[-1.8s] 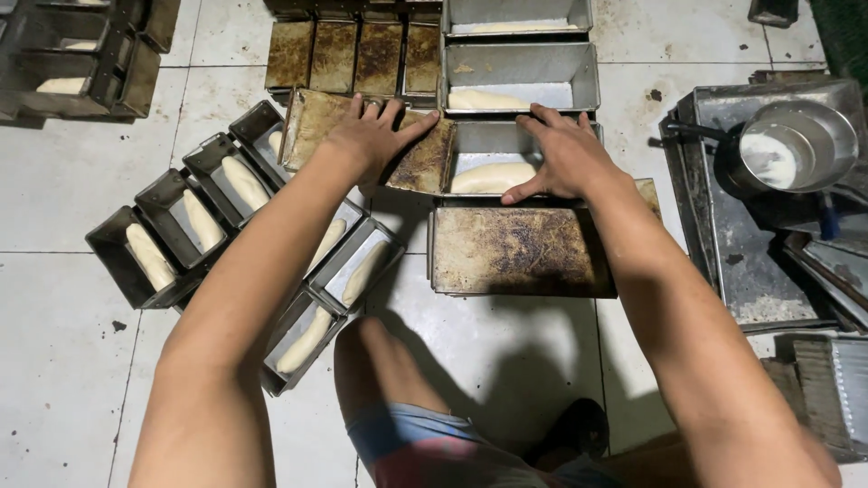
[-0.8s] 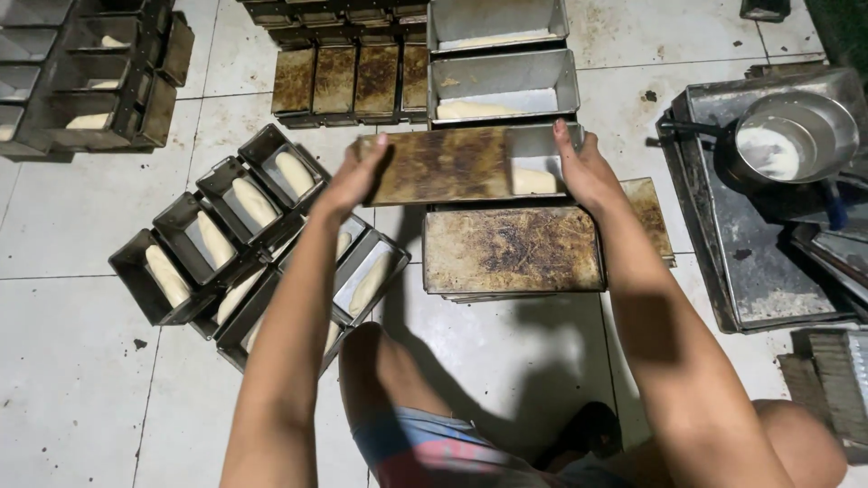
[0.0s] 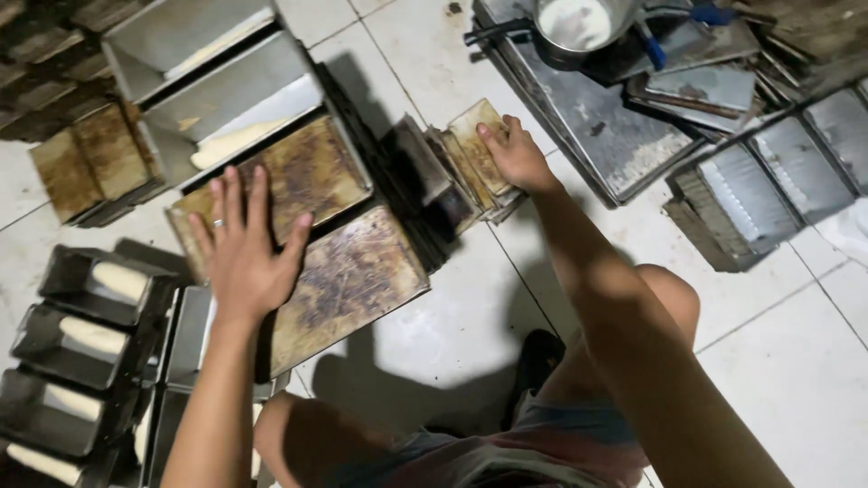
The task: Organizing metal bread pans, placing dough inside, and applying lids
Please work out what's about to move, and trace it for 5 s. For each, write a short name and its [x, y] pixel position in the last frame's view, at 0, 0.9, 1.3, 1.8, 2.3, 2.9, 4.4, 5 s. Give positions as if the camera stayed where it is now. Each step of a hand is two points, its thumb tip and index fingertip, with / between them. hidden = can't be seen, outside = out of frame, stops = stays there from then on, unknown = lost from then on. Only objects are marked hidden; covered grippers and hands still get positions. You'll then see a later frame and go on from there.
browned metal pan lid: [271, 197] [354, 157] stops
golden stained metal pan lid: [418, 160] [418, 160] [418, 160] [418, 160] [418, 160] [451, 148] [286, 44] [95, 191]
small stained metal lid: [483, 142] [509, 116] [539, 137] [536, 153] stops
left hand: [310, 219]/[263, 172] [350, 188]/[304, 144] [369, 201]/[328, 152] [367, 185]/[323, 136] [378, 186]/[337, 137] [381, 187]/[340, 143] [199, 139]/[244, 124] [52, 174]/[148, 145]
right hand: [478, 123]/[504, 121] [539, 149]/[543, 148] [584, 163]/[594, 163] [491, 180]/[498, 170] [478, 186]/[495, 166] [474, 190]/[476, 192] [427, 58]/[424, 67] [296, 132]/[310, 111]

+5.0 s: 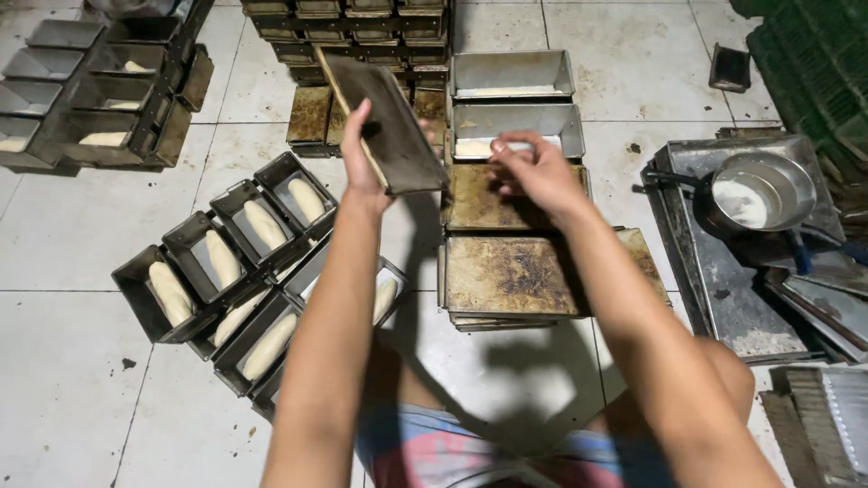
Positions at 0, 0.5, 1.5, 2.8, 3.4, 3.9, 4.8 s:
golden stained metal pan lid: [384, 122] [375, 138] [394, 122] [408, 142] [406, 131] [411, 142] [405, 136]
left hand: [366, 102]/[409, 113] [362, 192]/[396, 113] [374, 179]/[432, 121] [409, 198]/[457, 134] [404, 182]/[460, 136] [418, 200]/[460, 139] [372, 112]/[343, 124]
right hand: [495, 149]/[501, 142] [513, 178]/[528, 112] [511, 186]/[518, 121] [510, 192]/[510, 116] [478, 200]/[474, 131] [476, 197]/[472, 127] [572, 94]/[574, 117]

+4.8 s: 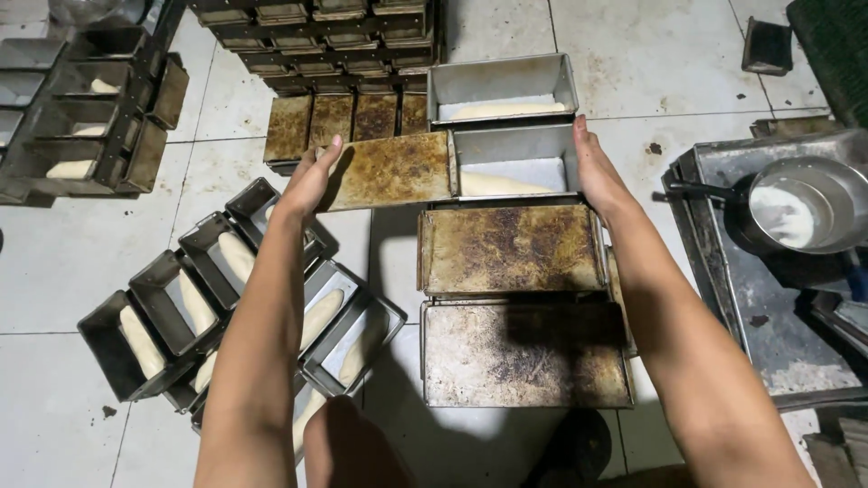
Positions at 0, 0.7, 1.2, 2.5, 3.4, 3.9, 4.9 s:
golden stained metal pan lid: [382, 171] [484, 167] [452, 231] stops
scratched brown metal pan lid: hidden hidden hidden [592, 227] [367, 148] [267, 168] [308, 154]
left hand: [346, 138]/[318, 148] [449, 117]/[401, 129] [486, 157]/[452, 98] [497, 179]/[482, 133] [401, 222]/[376, 72] [282, 224]/[295, 111] [312, 203]/[348, 115]
right hand: [580, 111]/[582, 129] [563, 117]/[559, 128] [589, 129]/[589, 113] [628, 214]/[626, 220] [464, 163]/[462, 152] [452, 200]/[441, 111] [438, 196]/[428, 116]

